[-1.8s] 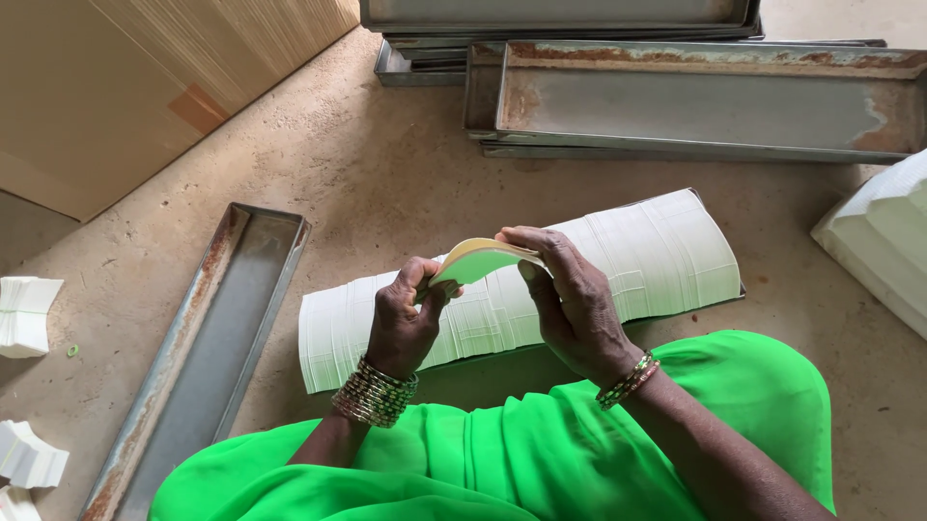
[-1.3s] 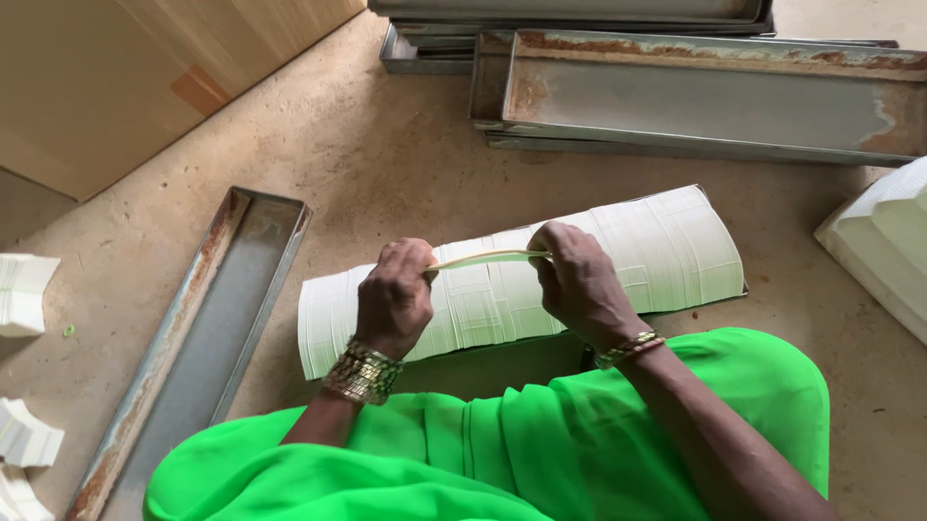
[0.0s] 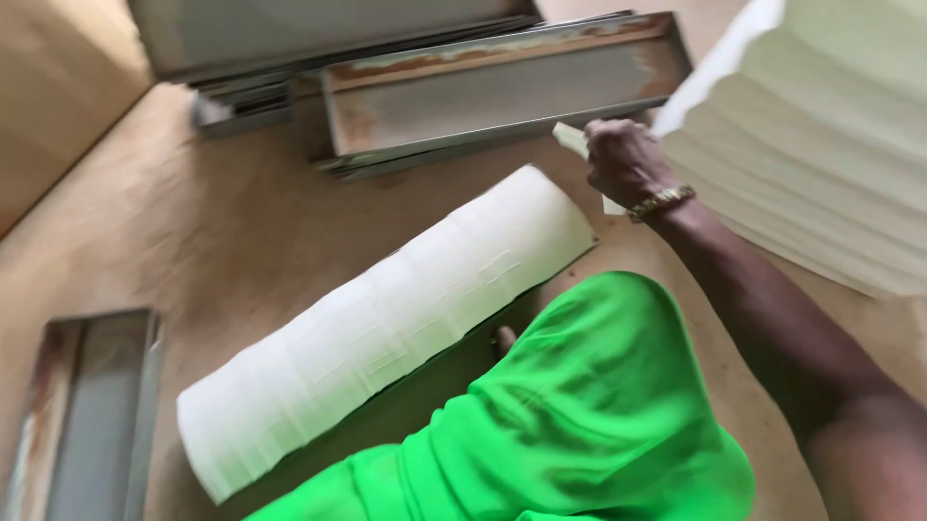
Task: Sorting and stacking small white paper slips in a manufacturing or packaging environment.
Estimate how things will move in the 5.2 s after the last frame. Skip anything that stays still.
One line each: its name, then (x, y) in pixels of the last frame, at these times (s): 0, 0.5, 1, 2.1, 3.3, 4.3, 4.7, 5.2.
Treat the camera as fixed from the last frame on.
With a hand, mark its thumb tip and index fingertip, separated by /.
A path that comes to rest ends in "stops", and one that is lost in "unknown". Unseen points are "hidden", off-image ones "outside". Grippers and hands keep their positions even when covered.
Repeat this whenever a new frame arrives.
small stack of white paper slips: (591, 162) (572, 189) (427, 294) outside outside (361, 341) (365, 357) (394, 377)
right hand: (592, 145)/(593, 144) (569, 171)/(574, 171) (477, 317)/(451, 278) (476, 502)/(448, 508) outside (411, 326)/(389, 313) (374, 365)/(363, 332) (388, 367)/(389, 355)

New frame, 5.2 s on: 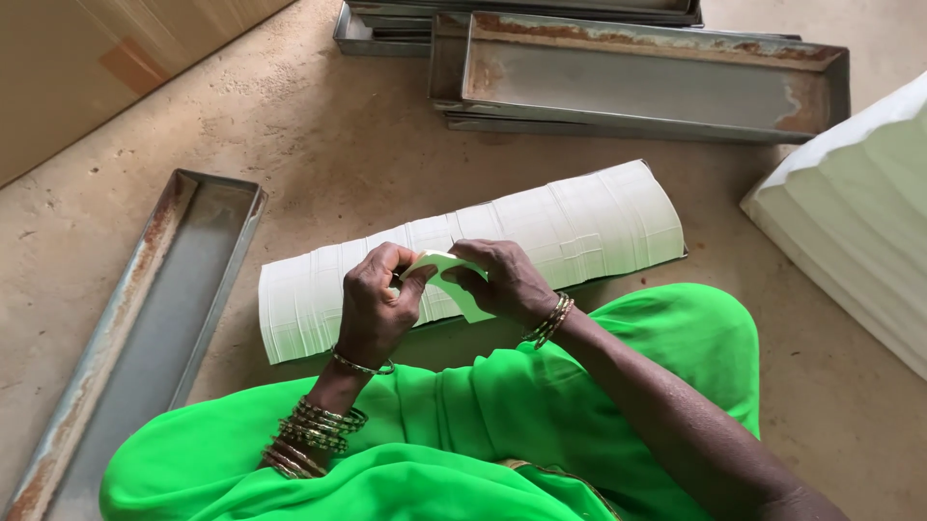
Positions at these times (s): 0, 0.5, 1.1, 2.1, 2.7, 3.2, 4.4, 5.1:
small stack of white paper slips: (455, 282) (461, 352) (522, 276) (652, 202) (650, 194) (642, 192) hidden hidden
metal tray filled with a long row of white paper slips: (475, 258) (475, 258) (475, 258) (442, 297) (432, 295) (429, 275) (467, 267) (458, 262)
left hand: (431, 265)/(417, 266) (380, 320)/(387, 338) (383, 304)/(375, 286) (282, 312)/(268, 325) (273, 312)/(269, 334) (273, 310)/(263, 339) (295, 286)/(273, 301) (302, 276)/(270, 292)
right hand: (450, 274)/(454, 264) (456, 321)/(439, 321) (530, 266)/(526, 242) (634, 168)/(648, 176) (636, 173)/(650, 190) (647, 172)/(655, 199) (601, 158)/(642, 150) (645, 149)/(640, 166)

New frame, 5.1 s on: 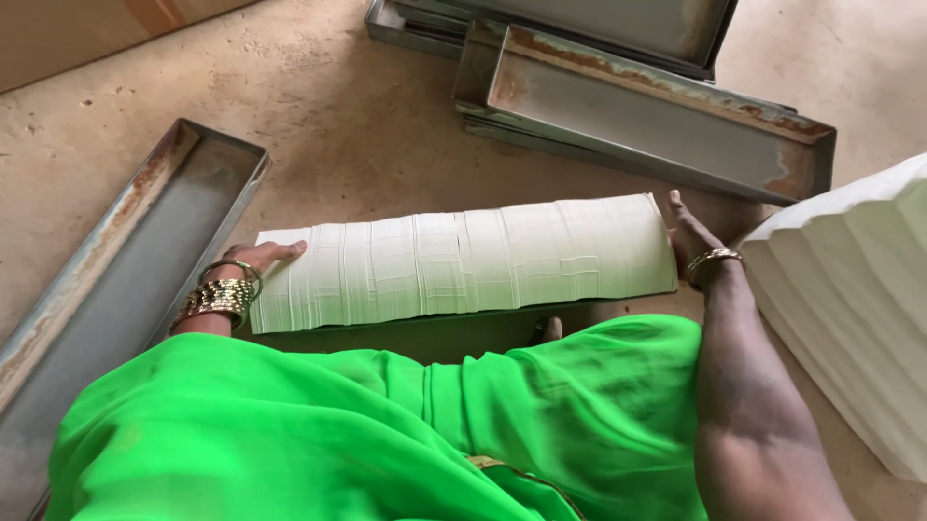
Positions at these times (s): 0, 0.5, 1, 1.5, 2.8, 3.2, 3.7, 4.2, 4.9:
metal tray filled with a long row of white paper slips: (466, 263) (471, 229) (425, 224) (395, 268) (292, 226) (295, 224) (287, 227) (320, 243) (334, 238)
left hand: (306, 247)/(265, 256) (273, 235)/(237, 238) (214, 302)/(206, 311) (197, 339)/(188, 336) (128, 278)/(46, 262) (126, 264)/(55, 224) (152, 272)/(82, 233) (158, 258)/(105, 255) (236, 203)/(229, 205)
right hand: (671, 192)/(658, 207) (641, 202)/(663, 214) (565, 138)/(587, 136) (530, 186)/(563, 196) (453, 205)/(490, 188) (459, 214)/(481, 182) (470, 210)/(515, 177) (471, 206)/(516, 224) (426, 198)/(431, 185)

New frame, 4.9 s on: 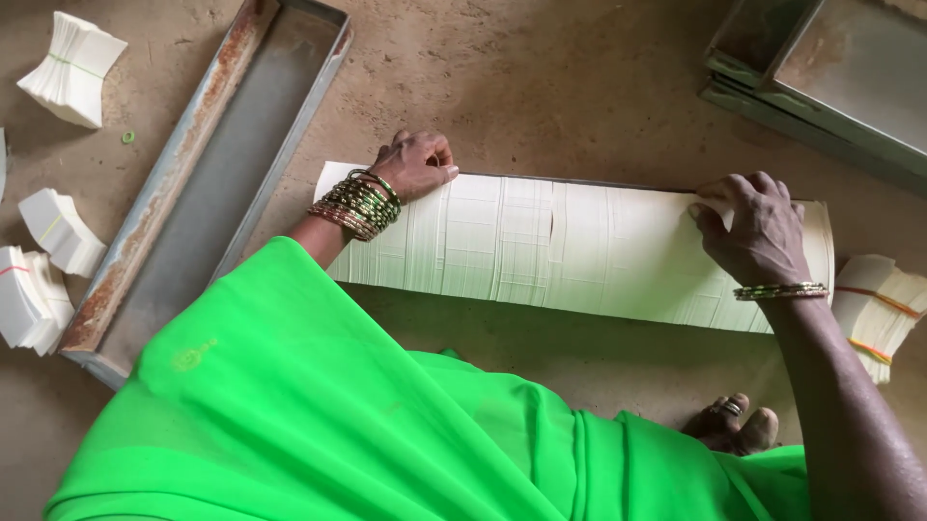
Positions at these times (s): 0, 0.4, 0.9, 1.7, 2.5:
metal tray filled with a long row of white paper slips: (572, 249) (570, 248) (568, 249) (561, 245) (618, 232)
left hand: (452, 174)/(441, 172) (451, 175)/(440, 175) (445, 183)/(441, 178) (472, 176)/(469, 158) (605, 222)/(628, 161)
right hand: (697, 213)/(706, 194) (694, 210)/(701, 193) (690, 211)/(694, 196) (683, 204)/(685, 186) outside

